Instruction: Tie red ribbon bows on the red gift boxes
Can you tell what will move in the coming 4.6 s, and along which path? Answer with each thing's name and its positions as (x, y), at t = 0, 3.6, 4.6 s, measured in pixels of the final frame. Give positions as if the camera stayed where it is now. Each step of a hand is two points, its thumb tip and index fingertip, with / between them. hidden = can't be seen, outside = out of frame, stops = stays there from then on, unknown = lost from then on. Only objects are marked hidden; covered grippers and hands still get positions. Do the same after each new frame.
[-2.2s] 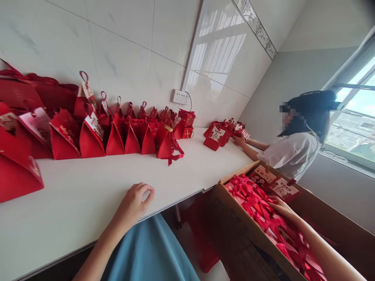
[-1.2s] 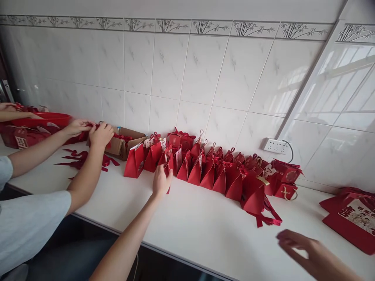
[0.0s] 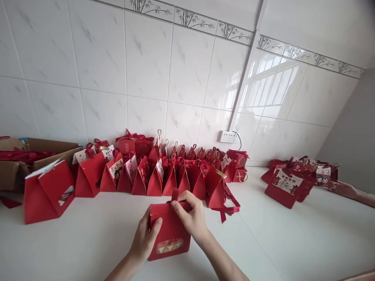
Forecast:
red triangular gift box with gold emblem: (170, 232) (235, 191) (235, 191)
red triangular gift box with pink tag: (127, 175) (193, 253) hidden
right hand: (173, 201)/(177, 209) outside/(206, 217) unknown

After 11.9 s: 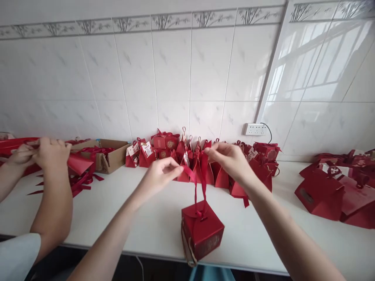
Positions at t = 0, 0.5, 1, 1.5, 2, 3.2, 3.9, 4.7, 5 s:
red satin ribbon: (199, 181) (205, 211) (203, 212) (202, 211) (200, 211) (200, 209) (200, 206) (201, 205) (193, 211)
left hand: (180, 168)/(175, 175) (200, 208)/(205, 213) (199, 216)/(203, 218) (201, 214)/(200, 219) (199, 217)/(200, 218) (196, 213)/(195, 217) (194, 209)/(192, 212) (194, 200)/(191, 202) (179, 181)/(177, 187)
right hand: (207, 147)/(212, 154) (207, 216)/(209, 221) (207, 214)/(208, 221) (206, 216)/(206, 219) (204, 214)/(203, 217) (211, 203)/(220, 220) (216, 200)/(217, 214) (226, 182)/(226, 189) (227, 174)/(227, 176)

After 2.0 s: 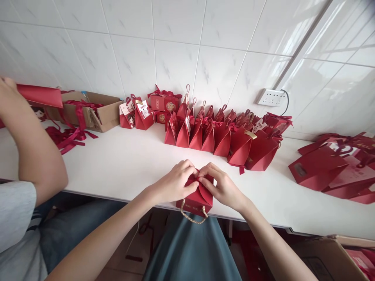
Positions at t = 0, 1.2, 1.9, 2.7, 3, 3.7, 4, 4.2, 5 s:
left hand: (196, 181)/(197, 181) (193, 177)/(192, 180) (191, 173)/(189, 176) (194, 166)/(190, 167) (179, 145)/(176, 150) (149, 157)/(147, 171) (151, 157)/(139, 171) (154, 158)/(145, 172) (156, 161)/(150, 172)
right hand: (202, 178)/(201, 181) (211, 170)/(218, 185) (218, 167)/(217, 180) (238, 150)/(235, 157) (240, 141)/(239, 143) (209, 185)/(217, 188) (212, 185)/(217, 186) (216, 182)/(220, 186) (237, 174)/(231, 172)

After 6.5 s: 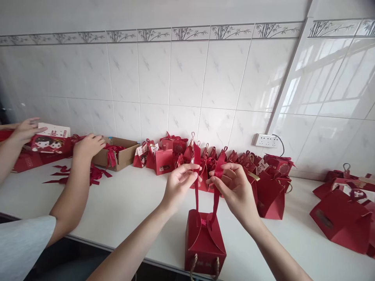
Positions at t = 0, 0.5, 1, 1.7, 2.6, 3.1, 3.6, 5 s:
red satin ribbon: (207, 190) (208, 186) (209, 180) (206, 177) (211, 177) (209, 182) (206, 175) (207, 224)
left hand: (197, 172)/(199, 168) (203, 170)/(206, 169) (210, 169)/(211, 171) (208, 165)/(206, 170) (212, 174)/(211, 177) (207, 178)/(207, 182) (200, 172)/(200, 176) (156, 214)/(151, 217)
right hand: (214, 176)/(220, 170) (216, 170)/(220, 166) (209, 168)/(215, 171) (212, 160)/(211, 167) (208, 184)/(211, 180) (209, 186)/(210, 185) (216, 174)/(217, 168) (271, 230)/(277, 224)

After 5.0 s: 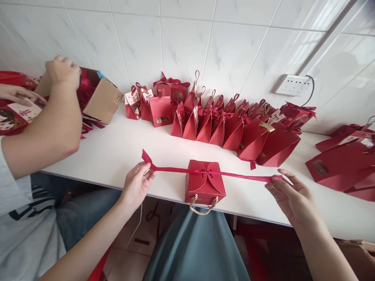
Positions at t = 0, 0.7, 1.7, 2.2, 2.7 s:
left hand: (152, 164)/(147, 166) (177, 169)/(174, 167) (187, 173)/(174, 183) (188, 177)/(176, 186) (192, 174)/(181, 181)
right hand: (274, 178)/(278, 172) (234, 172)/(231, 177) (227, 175)/(233, 184) (226, 179)/(231, 188) (224, 174)/(229, 186)

